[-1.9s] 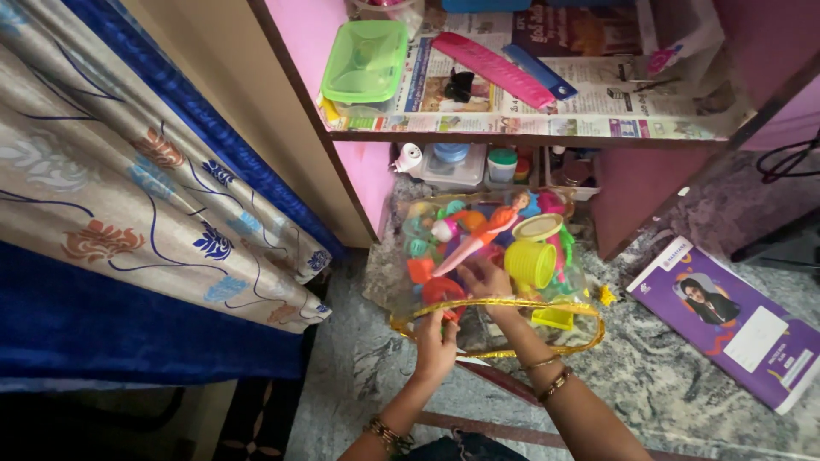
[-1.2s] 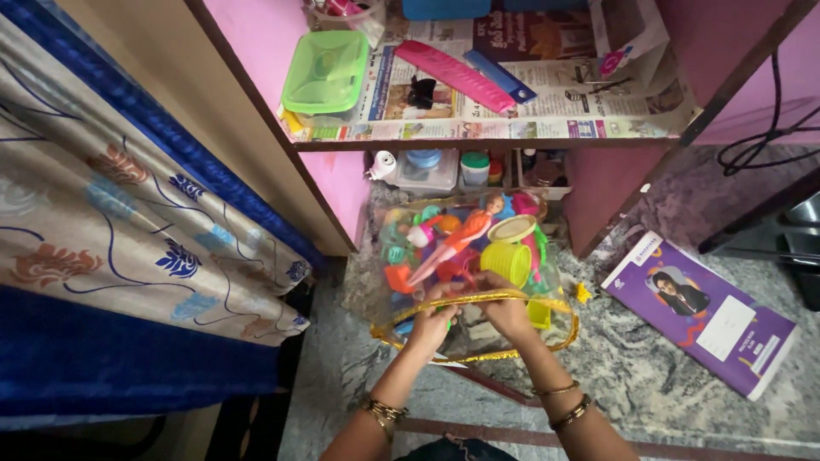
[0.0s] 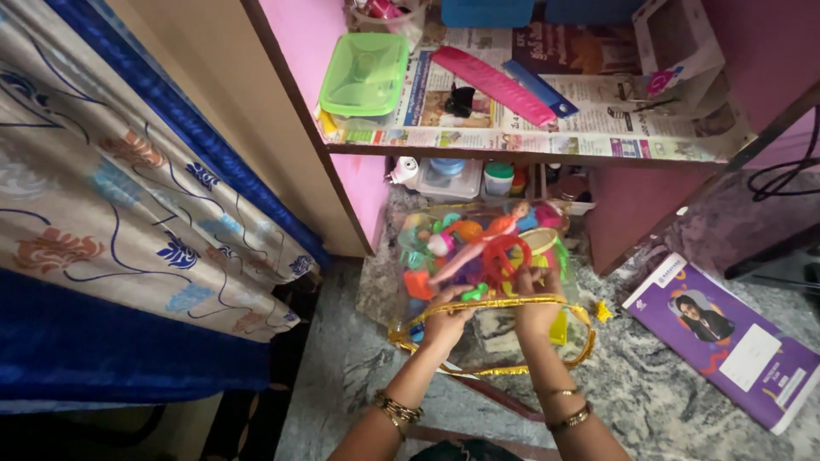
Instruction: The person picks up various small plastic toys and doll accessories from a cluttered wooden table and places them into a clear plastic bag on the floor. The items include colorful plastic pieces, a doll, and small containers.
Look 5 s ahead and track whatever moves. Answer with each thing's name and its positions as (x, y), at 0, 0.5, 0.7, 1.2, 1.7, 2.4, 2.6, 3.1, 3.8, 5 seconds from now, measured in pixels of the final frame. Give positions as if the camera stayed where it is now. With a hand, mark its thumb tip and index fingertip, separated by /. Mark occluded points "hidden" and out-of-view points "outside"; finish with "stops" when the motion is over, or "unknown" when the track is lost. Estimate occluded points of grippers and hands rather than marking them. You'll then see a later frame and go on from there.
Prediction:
red round toy basket: (505, 257) (528, 240) stops
small curved green toy: (474, 293) (493, 267) (507, 254) (498, 258) stops
left hand: (476, 306)/(472, 293) (495, 277)/(479, 264) (498, 271)/(494, 256) (436, 358)/(438, 342) outside outside outside outside outside outside
right hand: (522, 269)/(531, 279) (505, 293)/(515, 267) (504, 315)/(506, 292) (496, 364)/(493, 341) outside outside outside outside outside outside

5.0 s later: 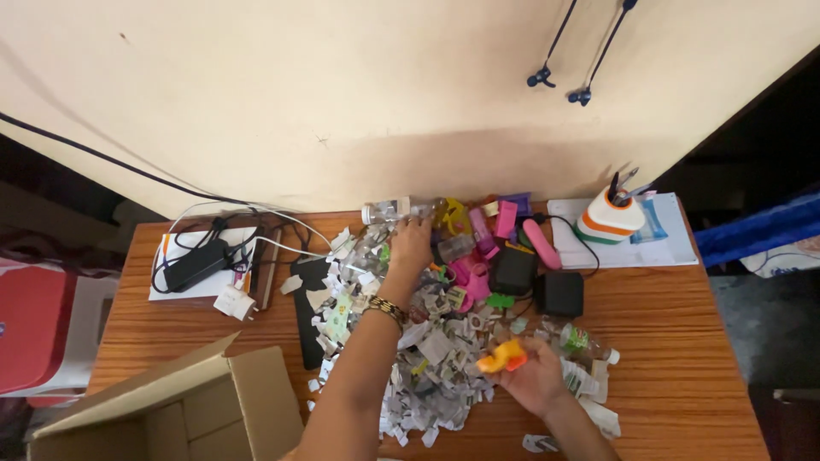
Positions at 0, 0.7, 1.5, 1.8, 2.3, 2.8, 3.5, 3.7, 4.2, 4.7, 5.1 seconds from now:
yellow-orange plastic toy: (502, 357) (510, 398) (549, 429) outside outside outside outside outside outside outside outside
purple toy grapes: hidden (452, 228) (450, 270) (571, 404) outside outside outside outside outside stops
small clear plastic cup: hidden hidden (468, 248) (604, 387) outside outside outside outside outside hidden hidden
left hand: (423, 248)/(428, 217) (464, 232)/(455, 224) (471, 242)/(462, 231) (602, 380)/(598, 364) outside outside outside outside outside outside outside
right hand: (524, 339)/(499, 339) (497, 355)/(493, 362) (541, 380)/(535, 377) (635, 446)/(627, 417) outside outside outside outside outside outside outside

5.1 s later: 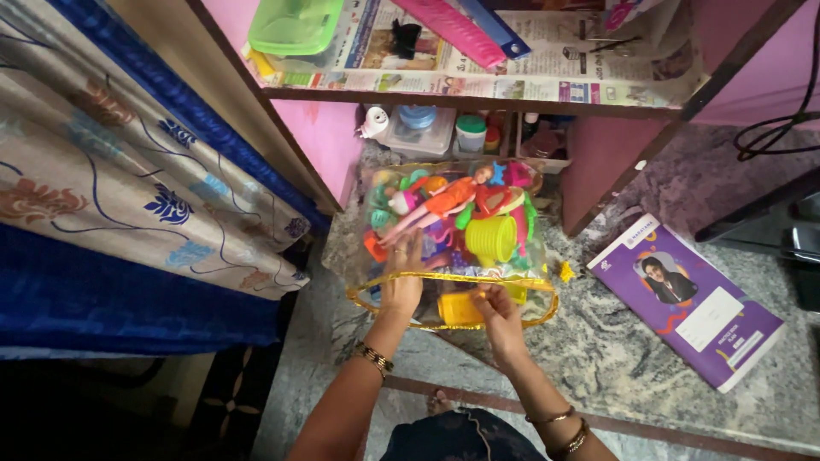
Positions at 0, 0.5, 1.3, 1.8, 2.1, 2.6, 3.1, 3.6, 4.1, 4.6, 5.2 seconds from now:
clear toy bag with gold trim: (451, 241) (447, 242) (449, 243) (455, 259) stops
yellow-orange plastic toy: (461, 307) (432, 270) (402, 214) stops
left hand: (421, 261)/(417, 230) (404, 294)/(404, 277) (389, 272)/(385, 265) (338, 344)/(331, 335) outside outside outside outside outside outside outside
right hand: (476, 298)/(478, 291) (447, 280)/(449, 275) (399, 238)/(398, 224) (403, 333)/(404, 311) (386, 448)/(380, 431) outside outside outside outside outside outside

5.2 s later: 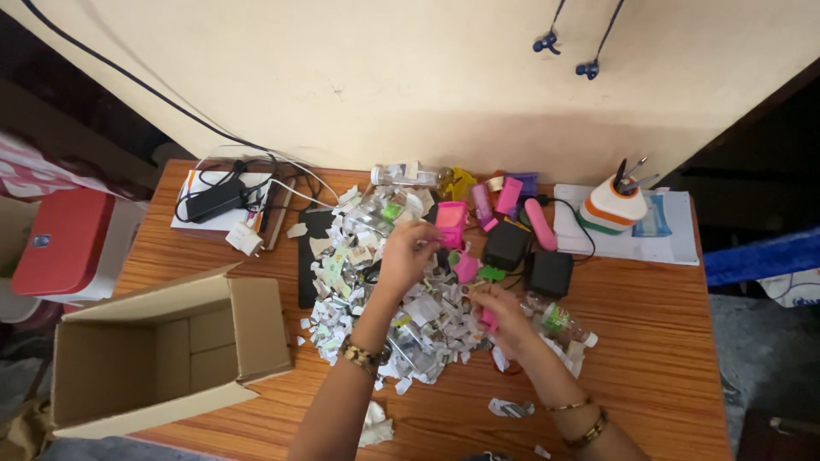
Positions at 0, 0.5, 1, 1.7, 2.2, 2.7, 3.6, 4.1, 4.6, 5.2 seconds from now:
magenta rectangular toy tray: (450, 224) (411, 253) (405, 281) (640, 410) outside outside outside outside outside outside
small hot-pink toy piece: (488, 319) (495, 311) (504, 302) outside outside outside outside outside hidden hidden
light pink round toy piece: (466, 266) (458, 254) (479, 285) outside outside outside outside hidden hidden hidden
left hand: (438, 246)/(436, 236) (382, 238)/(394, 236) (385, 251)/(392, 249) (616, 364)/(635, 375) outside outside outside outside outside outside
right hand: (475, 293)/(474, 298) (458, 266)/(462, 231) (492, 278)/(472, 263) outside outside outside outside outside outside outside

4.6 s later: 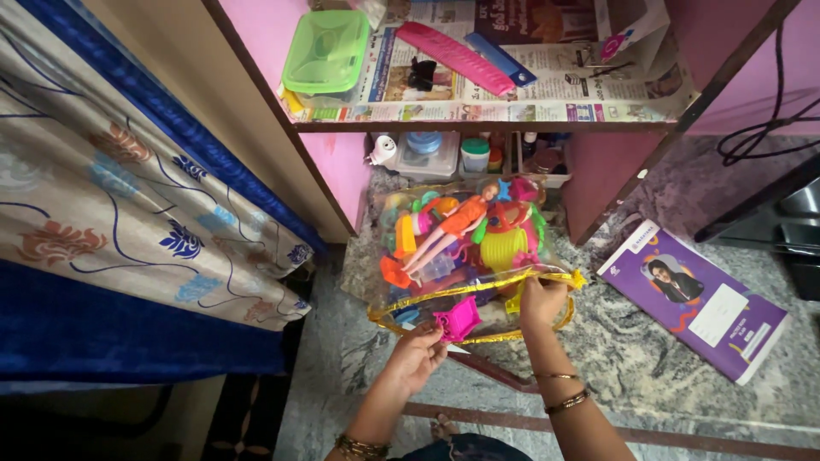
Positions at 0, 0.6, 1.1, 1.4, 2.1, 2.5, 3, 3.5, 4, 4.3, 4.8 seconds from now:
clear toy bag with gold trim: (468, 259) (467, 254) (472, 253) (475, 250) (472, 251) (475, 252) (465, 262) (469, 301) (469, 301) (469, 301) hidden
magenta rectangular toy tray: (457, 319) (478, 307) (522, 293) (536, 272) (526, 241) (526, 235) (526, 235) (526, 235) hidden hidden hidden
left hand: (438, 329)/(437, 325) (455, 316)/(459, 312) (494, 306)/(490, 283) (477, 271)/(494, 265) (476, 276)/(494, 275) (479, 279)/(498, 277) (459, 315)/(477, 312) outside/(395, 445) outside outside outside
right hand: (531, 272)/(539, 267) (537, 280)/(539, 271) (547, 294)/(546, 290) (550, 285)/(550, 276) (552, 261)/(549, 252) (527, 265)/(536, 251) (509, 269)/(524, 246) (475, 400)/(481, 375) outside outside outside

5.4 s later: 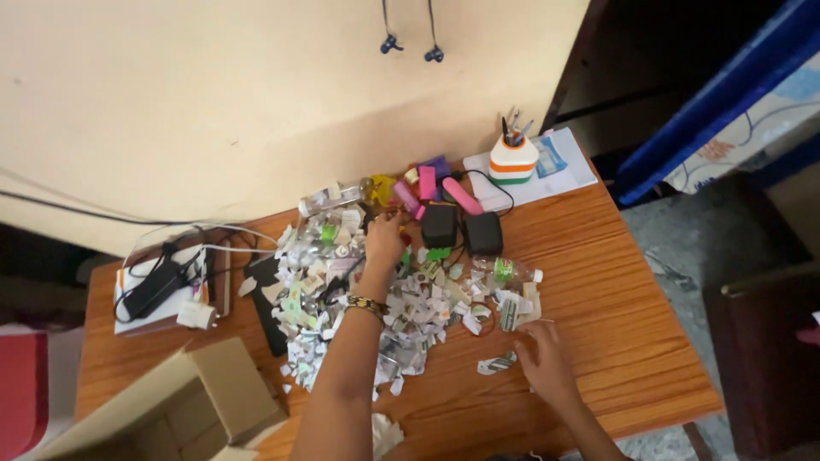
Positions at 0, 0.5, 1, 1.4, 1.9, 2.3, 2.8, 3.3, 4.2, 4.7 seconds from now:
small orange and red toy: hidden hidden (370, 228) (357, 265) (356, 253) (368, 252) (381, 251) (394, 251) (383, 274) (381, 279)
small bright green toy: (406, 257) (406, 257) (406, 257) (406, 257) (406, 257) (407, 252) (409, 245) (410, 239) (403, 256) (399, 259)
flat green toy piece: (438, 254) (438, 254) (438, 254) (438, 254) (438, 254) (438, 254) (435, 255) (431, 264) (450, 296) (464, 319)
left hand: (402, 238)/(405, 219) (402, 228)/(401, 215) (352, 221)/(359, 219) (344, 247)/(355, 247) (379, 246)/(372, 251) (406, 242)/(400, 245) (403, 255)/(400, 257) (410, 248)/(396, 244) (403, 264)/(404, 267) (400, 267)/(399, 273)
right hand: (519, 343)/(523, 329) (503, 337)/(505, 324) (444, 282)/(442, 276) (421, 249)/(422, 252) (435, 264)/(438, 262) (457, 261)/(457, 260) (439, 264)/(449, 253) (432, 271)/(441, 261) (453, 286)/(458, 278) (454, 281)/(450, 295)

